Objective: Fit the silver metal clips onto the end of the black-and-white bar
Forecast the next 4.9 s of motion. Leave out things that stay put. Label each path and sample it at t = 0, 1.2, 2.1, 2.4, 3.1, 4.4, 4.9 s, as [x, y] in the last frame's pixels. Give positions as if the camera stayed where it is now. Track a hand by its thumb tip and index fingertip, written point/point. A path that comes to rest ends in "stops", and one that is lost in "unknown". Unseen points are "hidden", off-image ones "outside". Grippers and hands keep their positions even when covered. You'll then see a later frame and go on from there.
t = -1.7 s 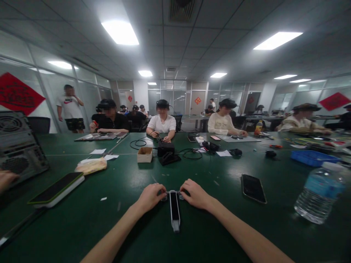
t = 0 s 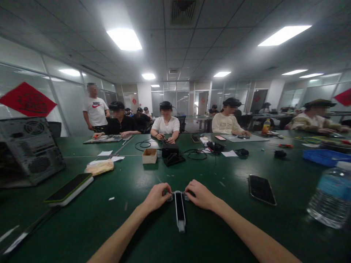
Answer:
black-and-white bar: [180, 210] [180, 209] [180, 209] [179, 209] [178, 209] [233, 168] [230, 168]
silver metal clip: [169, 197] [169, 196] [169, 197] [169, 196] [168, 197] [222, 166] [222, 168]
left hand: [170, 194]/[171, 193] [170, 194]/[172, 191] [170, 194]/[172, 190] [169, 194]/[173, 188] [171, 187]/[172, 182] [169, 187]/[171, 187] [170, 188]/[172, 188]
right hand: [188, 193]/[186, 194] [188, 193]/[186, 194] [188, 194]/[186, 194] [188, 193]/[186, 194] [188, 193]/[186, 192] [228, 170]/[227, 163] [228, 168]/[223, 162]

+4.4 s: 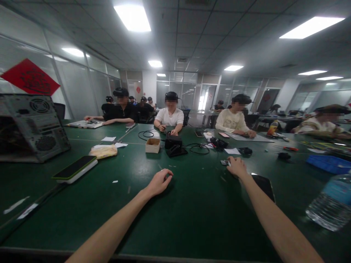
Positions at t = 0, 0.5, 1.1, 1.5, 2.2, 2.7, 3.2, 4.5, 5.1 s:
right hand: [230, 166]/[229, 160] [229, 165]/[225, 158] [229, 166]/[224, 160] [226, 163]/[232, 156] [229, 163]/[237, 162] [229, 163]/[238, 161] [229, 163]/[238, 163] [233, 166]/[237, 165] [231, 167]/[234, 166]

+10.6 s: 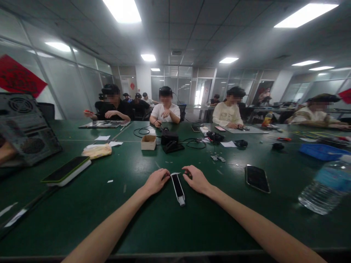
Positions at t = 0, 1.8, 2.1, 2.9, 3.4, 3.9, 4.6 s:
black-and-white bar: [178, 188] [175, 194] stops
silver metal clip: [222, 159] [222, 159] [214, 157] [207, 165] [203, 170] stops
right hand: [183, 175]/[181, 171] [223, 150]/[233, 153] [214, 148]/[217, 150] [196, 163]/[195, 160] [203, 157]/[201, 155] [203, 161]/[205, 158] [207, 169]/[201, 169]

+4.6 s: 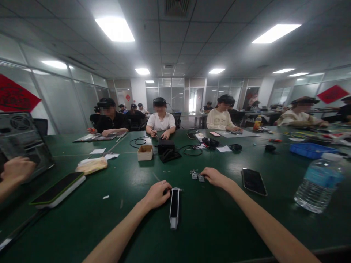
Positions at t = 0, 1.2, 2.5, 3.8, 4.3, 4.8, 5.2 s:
right hand: [205, 177]/[200, 176] [185, 184]/[181, 183] [181, 186]/[179, 184] [181, 188]/[178, 187] [197, 173]/[194, 171] [206, 177]/[205, 178] [205, 176]/[206, 178]

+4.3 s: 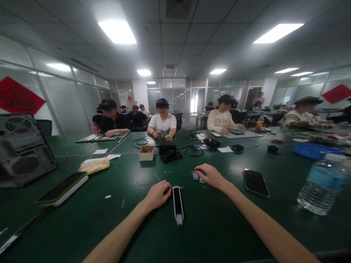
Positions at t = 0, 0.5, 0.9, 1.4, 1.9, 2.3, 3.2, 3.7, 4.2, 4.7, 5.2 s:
right hand: [198, 174]/[195, 172] [208, 178]/[207, 179] [206, 177]/[207, 179] [209, 173]/[211, 176] [187, 185]/[187, 186] [185, 188]/[186, 189] [186, 190]/[186, 188] [185, 190]/[183, 188] [183, 190]/[182, 189] [182, 190]/[180, 189] [199, 174]/[198, 174]

